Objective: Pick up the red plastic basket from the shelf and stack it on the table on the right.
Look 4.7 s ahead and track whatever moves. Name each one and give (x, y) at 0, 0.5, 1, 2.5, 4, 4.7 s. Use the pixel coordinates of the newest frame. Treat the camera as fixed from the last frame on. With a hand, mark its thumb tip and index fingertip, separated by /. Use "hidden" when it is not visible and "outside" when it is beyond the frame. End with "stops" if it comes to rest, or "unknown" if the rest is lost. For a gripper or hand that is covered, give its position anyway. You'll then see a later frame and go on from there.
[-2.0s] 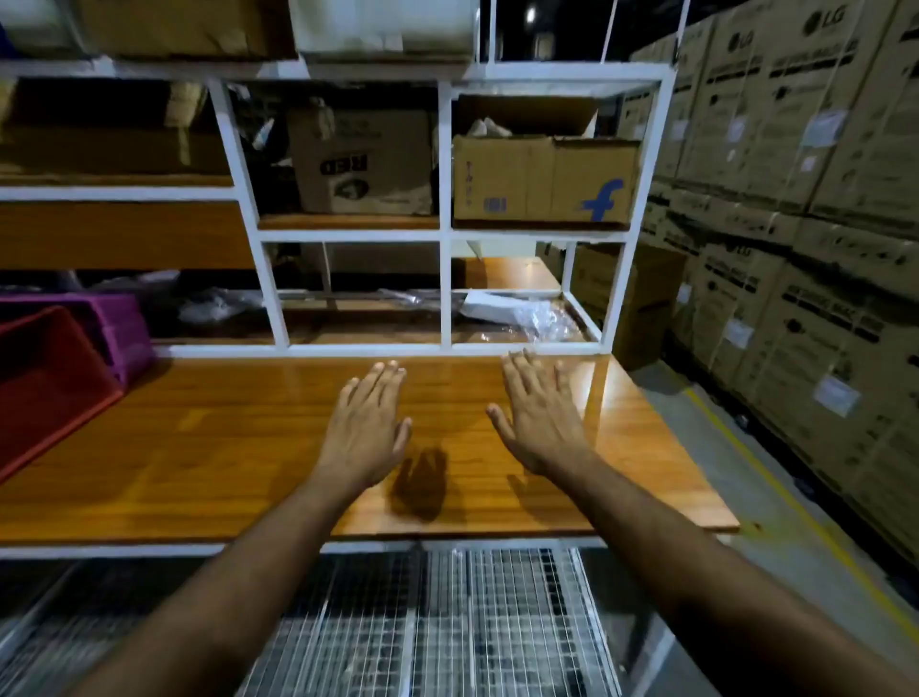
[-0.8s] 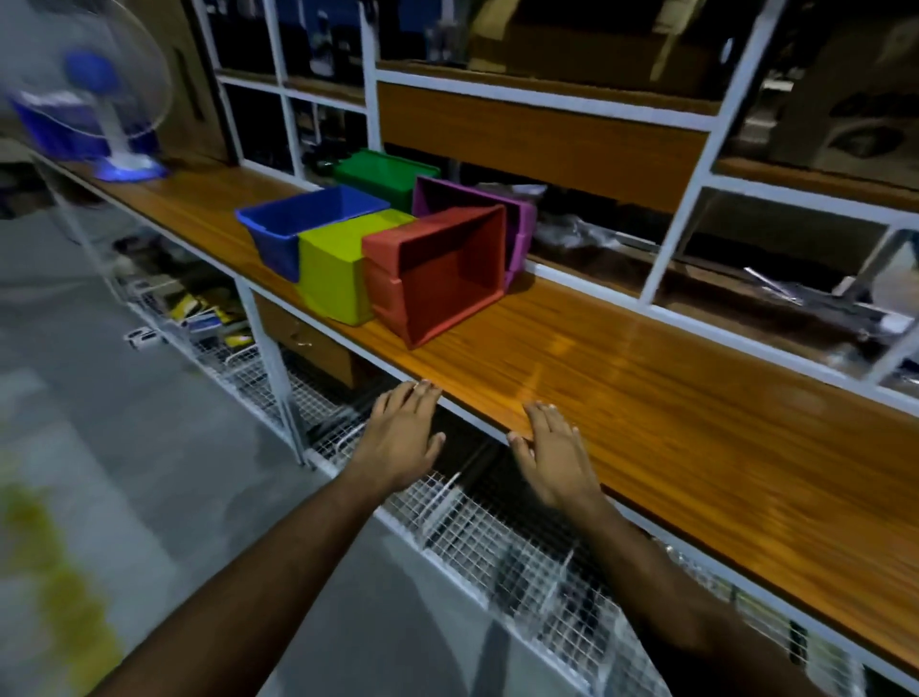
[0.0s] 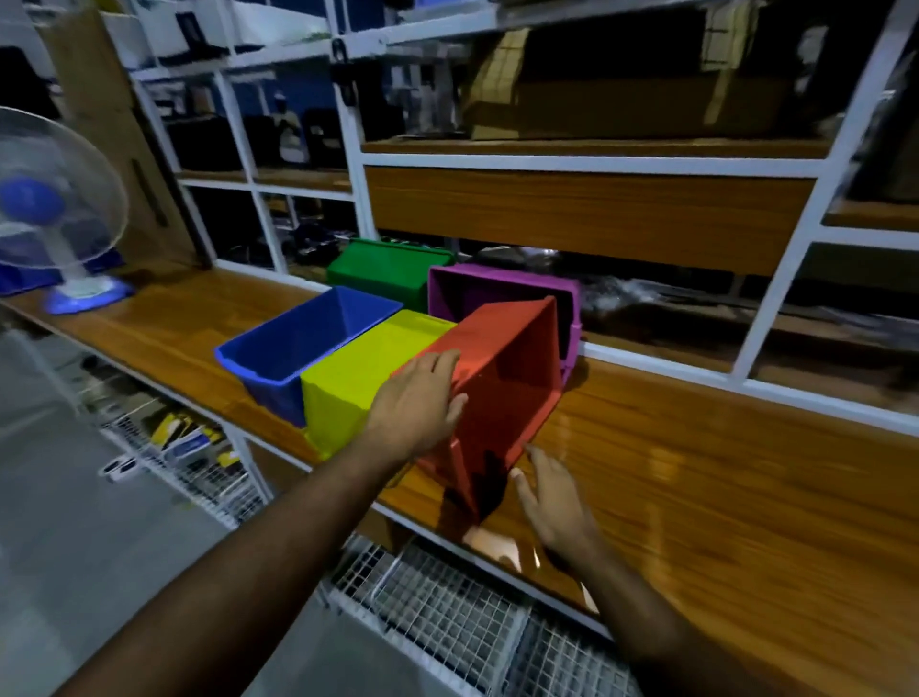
red plastic basket: (488, 395) (496, 405) (547, 432) outside hidden outside
left hand: (466, 393)/(456, 353) (482, 355)/(474, 342) (456, 377)/(455, 367) (774, 649)/(825, 676) unknown
right hand: (514, 469)/(523, 443) (537, 444)/(551, 427) (582, 428)/(586, 429) outside unknown

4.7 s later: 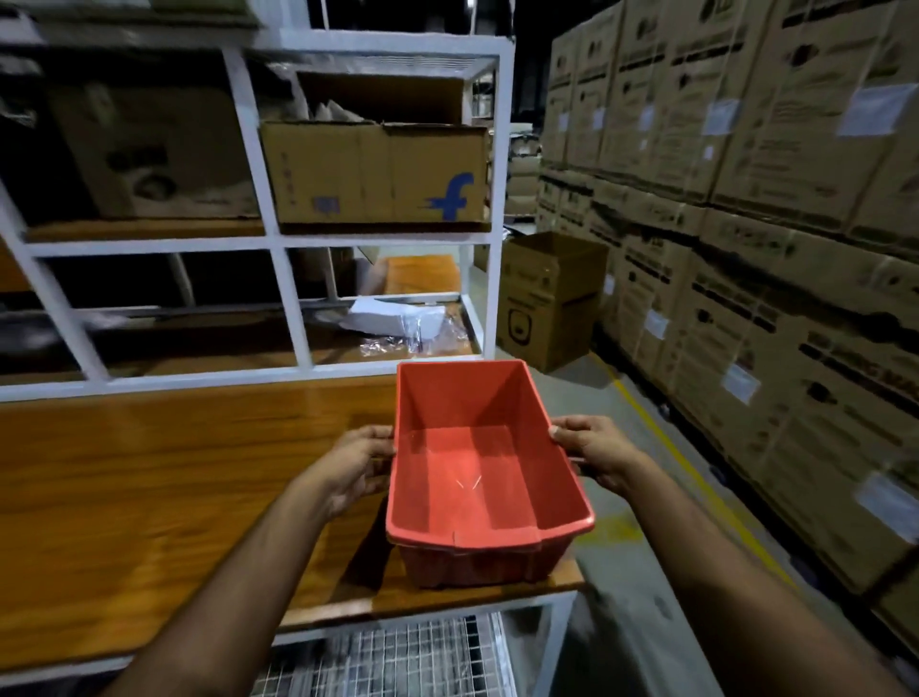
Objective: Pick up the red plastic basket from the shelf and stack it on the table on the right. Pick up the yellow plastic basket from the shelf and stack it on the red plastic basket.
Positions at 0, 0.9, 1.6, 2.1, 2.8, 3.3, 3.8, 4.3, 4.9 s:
red plastic basket: (478, 471) (483, 461) (506, 466) (514, 462) (517, 465) (517, 465) (517, 465) (517, 465) hidden
left hand: (397, 456)/(410, 436) (564, 440)/(531, 411) (582, 457)/(588, 458) (590, 455)/(600, 453) (581, 435)/(566, 444) (492, 426)/(475, 404) (255, 494)/(240, 440) outside outside
right hand: (549, 431)/(538, 429) (583, 514)/(575, 502) (570, 528)/(553, 510) (574, 526)/(554, 522) (588, 518)/(565, 500) (591, 411)/(577, 393) (326, 460)/(325, 413) outside outside

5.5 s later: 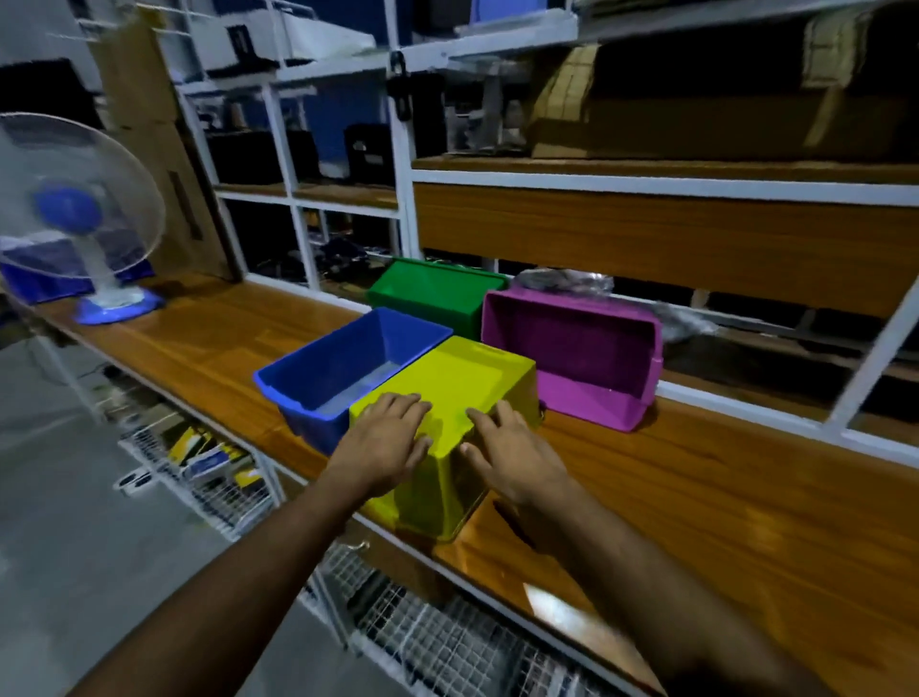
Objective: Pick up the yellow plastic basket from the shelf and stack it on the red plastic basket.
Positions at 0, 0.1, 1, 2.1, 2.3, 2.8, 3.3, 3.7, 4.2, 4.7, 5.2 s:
yellow plastic basket: (445, 424) (454, 431) (521, 465) (604, 485) (587, 476) (581, 458) (599, 471) (584, 468) (552, 448) (533, 459) (654, 555)
left hand: (433, 436)/(428, 404) (435, 426)/(434, 402) (487, 425)/(481, 402) (548, 439)/(528, 418) (564, 408)/(536, 402) (532, 378)/(538, 393) (516, 414)/(533, 400) (544, 391)/(544, 403) (458, 340)/(479, 373) (423, 396)/(410, 398) (521, 469)/(553, 465)
right hand: (463, 442)/(471, 405) (459, 422)/(470, 392) (538, 430)/(557, 421) (607, 437)/(635, 438) (561, 406)/(595, 387) (606, 429)/(615, 444) (595, 419)/(599, 411) (567, 396)/(571, 396) (595, 473)/(599, 462) (565, 456)/(557, 447) (711, 582)/(704, 563)

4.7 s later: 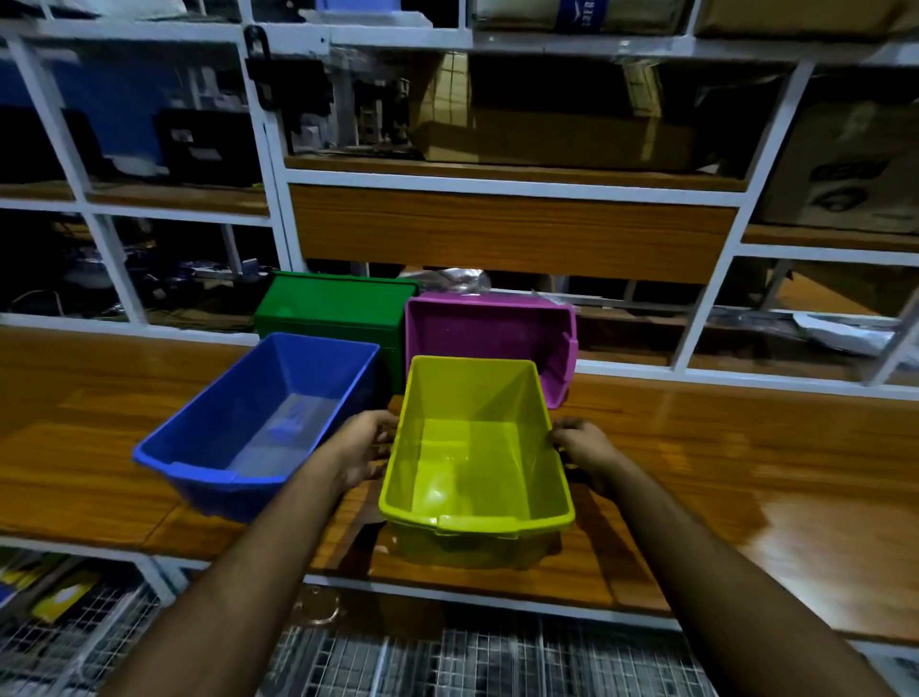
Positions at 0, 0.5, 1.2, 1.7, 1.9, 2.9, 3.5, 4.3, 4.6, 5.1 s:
yellow plastic basket: (474, 457) (608, 504) outside hidden hidden outside outside outside outside outside
left hand: (401, 423)/(395, 429) (526, 468)/(552, 454) outside outside outside outside outside outside outside outside
right hand: (549, 444)/(539, 438) (703, 507)/(694, 495) outside unknown

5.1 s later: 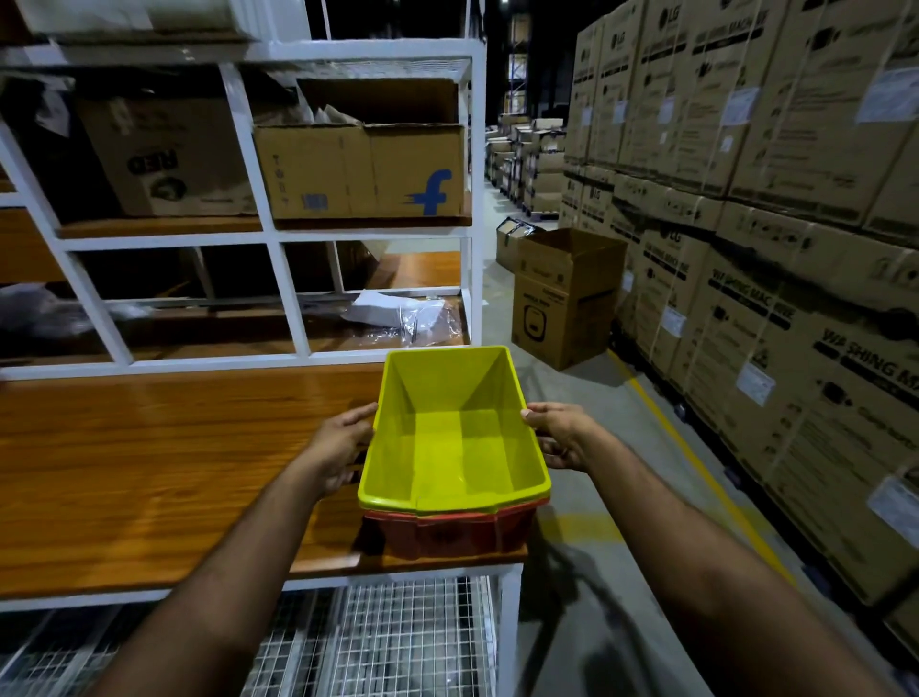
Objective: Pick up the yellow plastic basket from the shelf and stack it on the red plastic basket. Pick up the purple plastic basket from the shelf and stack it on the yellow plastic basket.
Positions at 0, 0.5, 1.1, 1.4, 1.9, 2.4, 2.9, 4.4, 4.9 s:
red plastic basket: (452, 533) (452, 533) (452, 533) (452, 533) (474, 537) (473, 538) (474, 538) (407, 540) hidden
yellow plastic basket: (452, 430) (453, 430) (470, 425) (470, 425) (472, 419) (474, 419) (473, 422) (402, 443) hidden
left hand: (374, 435)/(383, 408) (371, 431)/(382, 408) (480, 399)/(483, 381) (538, 419)/(520, 398) (533, 422)/(515, 398) (535, 424)/(517, 398) (533, 423)/(517, 398) outside outside
right hand: (521, 416)/(520, 414) (524, 413)/(520, 412) (540, 471)/(525, 464) (529, 490)/(520, 477) (519, 496)/(501, 484) (526, 498)/(511, 484) (523, 506)/(504, 488) (83, 490)/(97, 445) outside

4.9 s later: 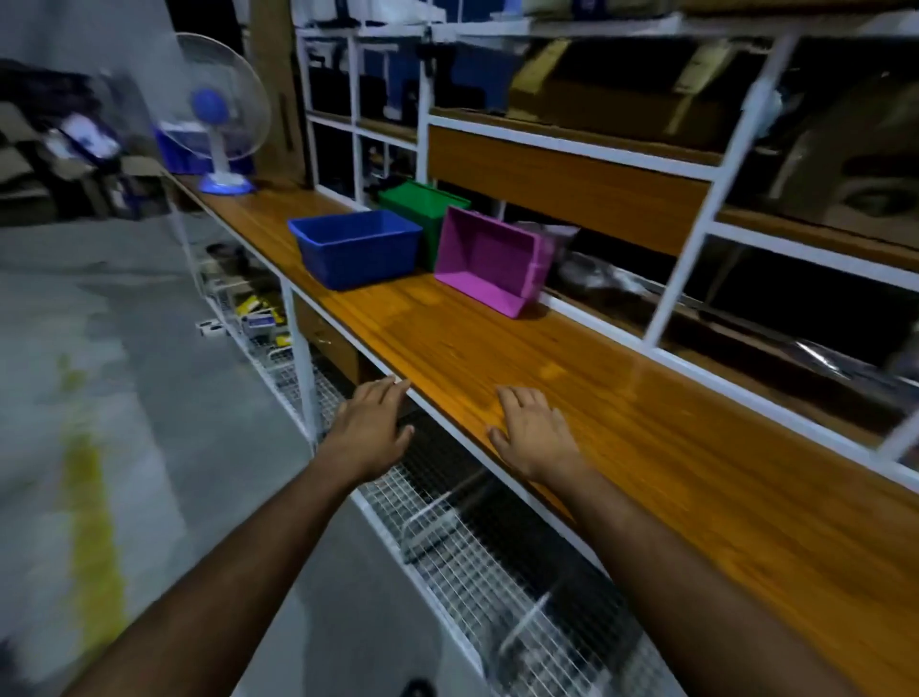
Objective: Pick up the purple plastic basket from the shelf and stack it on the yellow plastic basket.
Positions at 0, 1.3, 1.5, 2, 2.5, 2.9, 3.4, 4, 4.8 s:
purple plastic basket: (492, 260) (480, 247) (485, 251) (473, 257) (459, 282) (467, 278) (446, 301) (475, 353) outside
left hand: (413, 423)/(407, 374) (482, 218)/(483, 223) (492, 215)/(493, 219) (479, 221)/(472, 218) (448, 233)/(450, 233) (428, 234)/(430, 222) (411, 256)/(411, 251) (445, 283)/(462, 281) outside
right hand: (488, 423)/(499, 382) (451, 254)/(469, 236) (452, 248)/(468, 229) (455, 237)/(469, 219) (460, 244)/(462, 240) (491, 248)/(496, 251) (473, 284)/(473, 291) (489, 346)/(484, 340) unknown

